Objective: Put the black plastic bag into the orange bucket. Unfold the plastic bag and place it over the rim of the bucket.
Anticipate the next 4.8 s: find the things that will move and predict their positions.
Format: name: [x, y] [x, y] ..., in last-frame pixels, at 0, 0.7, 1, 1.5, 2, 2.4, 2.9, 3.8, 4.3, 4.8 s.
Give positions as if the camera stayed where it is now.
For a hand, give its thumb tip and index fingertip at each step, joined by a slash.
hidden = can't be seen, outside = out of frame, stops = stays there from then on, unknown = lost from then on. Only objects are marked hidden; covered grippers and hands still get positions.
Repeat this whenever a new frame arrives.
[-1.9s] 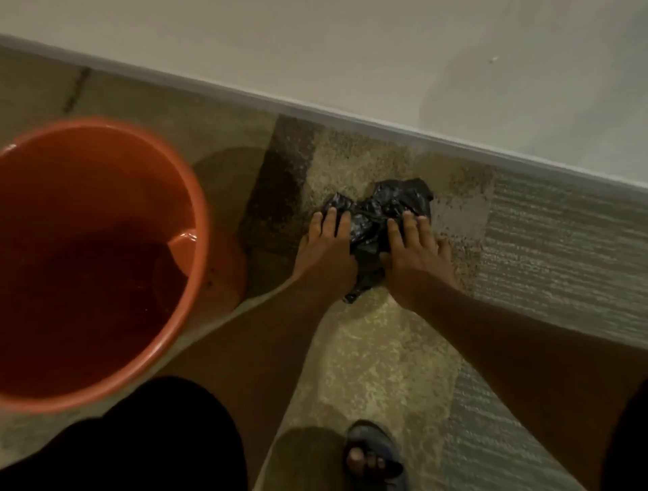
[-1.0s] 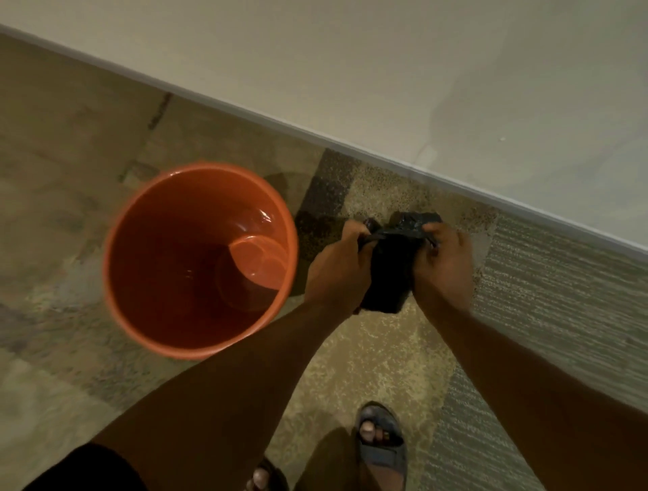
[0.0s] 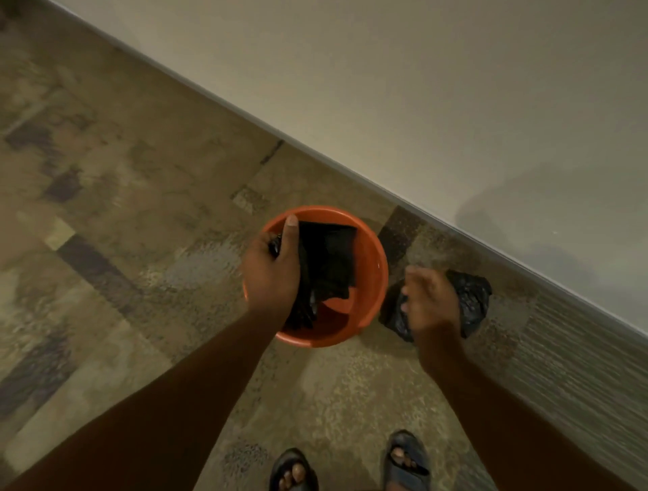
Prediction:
black plastic bag: [319, 265] [319, 309] [325, 319] [304, 338] [311, 314] [328, 308] [366, 300] [314, 261] [308, 253] [306, 249]
left hand: [289, 219]/[288, 258] [249, 254]/[254, 268] [314, 305]/[298, 274] [193, 300]/[187, 292] [294, 308]/[299, 282] [280, 255]/[236, 212] [331, 258]/[327, 268] [229, 229]/[235, 242] [290, 245]/[280, 224] [277, 231]/[268, 217]
right hand: [409, 268]/[403, 271] [375, 271]/[372, 306] [354, 265]/[343, 286] [384, 285]/[378, 285] [349, 260]/[337, 272] [369, 295]/[368, 288] [411, 266]/[401, 268] [356, 226]/[378, 228] [319, 214]/[318, 192] [302, 207]/[312, 209]

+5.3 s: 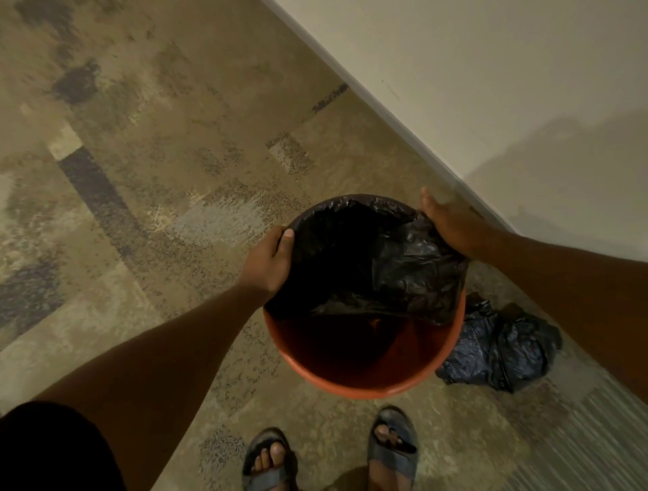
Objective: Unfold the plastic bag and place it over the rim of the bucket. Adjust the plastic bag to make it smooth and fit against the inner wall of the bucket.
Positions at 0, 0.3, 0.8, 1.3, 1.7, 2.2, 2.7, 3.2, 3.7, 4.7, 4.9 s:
black plastic bag: [370, 263] [370, 270] [370, 284] [388, 297] [397, 281] [378, 278] [366, 291] [367, 298] [361, 297] stops
left hand: [291, 231]/[297, 245] [279, 247]/[293, 254] [276, 279]/[269, 267] [432, 257]/[461, 228] [413, 228]/[436, 213] [353, 282]/[337, 217] [276, 344]/[275, 346] [291, 368]/[309, 360] [261, 363]/[275, 366] [277, 238]/[264, 244] [297, 231]/[279, 228]
right hand: [419, 191]/[414, 219] [435, 242]/[435, 256] [461, 283]/[454, 293] [456, 325]/[454, 315] [445, 351]/[440, 352] [461, 355]/[439, 362] [398, 386]/[393, 368] [415, 390]/[381, 381] [371, 386]/[370, 371] [417, 348]/[418, 338] [418, 346]/[423, 335]

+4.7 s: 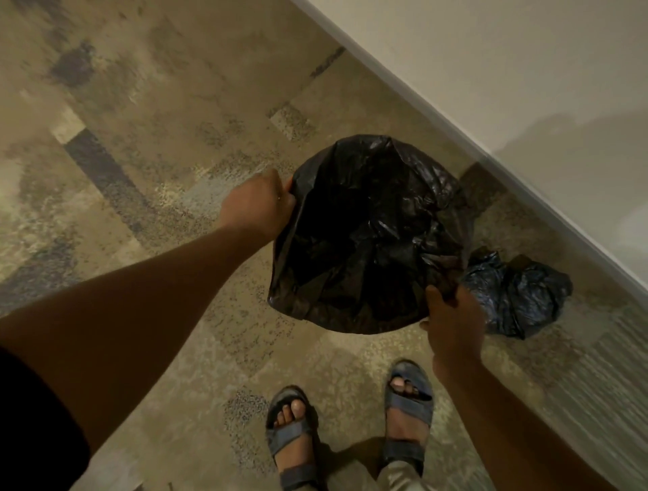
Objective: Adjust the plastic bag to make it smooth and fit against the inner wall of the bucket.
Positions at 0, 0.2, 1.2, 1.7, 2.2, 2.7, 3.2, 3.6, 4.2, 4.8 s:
orange bucket: [372, 235] [372, 235] [367, 236] [366, 233] [365, 235] [368, 228] [368, 228] [369, 234] [356, 235] [367, 238]
black plastic bag: [372, 235] [372, 235] [367, 236] [366, 235] [362, 239] [361, 237] [370, 233] [369, 237] [356, 237] [366, 240]
left hand: [287, 186]/[274, 193] [305, 179]/[288, 179] [254, 188]/[257, 201] [336, 284]/[332, 275] [373, 303]/[381, 297] [355, 234]/[358, 217] [311, 171]/[317, 162] [282, 180]/[311, 189] [275, 185]/[291, 195] [274, 226]/[281, 228]
right hand: [430, 282]/[430, 279] [430, 281]/[434, 277] [434, 289]/[435, 279] [434, 285]/[433, 278] [433, 286]/[431, 279] [463, 258]/[504, 243] [473, 239]/[482, 221] [470, 210]/[468, 208] [452, 227]/[437, 229] [440, 274]/[437, 272]

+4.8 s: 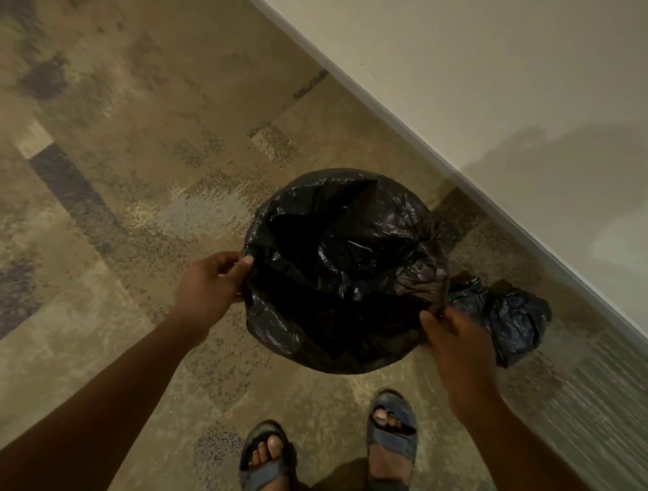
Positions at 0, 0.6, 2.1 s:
orange bucket: [345, 271] [362, 206] [389, 112]
black plastic bag: [345, 271] [360, 208] [388, 109]
left hand: [247, 257]/[255, 259] [261, 201]/[265, 202] [315, 89]/[299, 109]
right hand: [421, 309]/[418, 306] [443, 241]/[439, 257] [471, 113]/[489, 118]

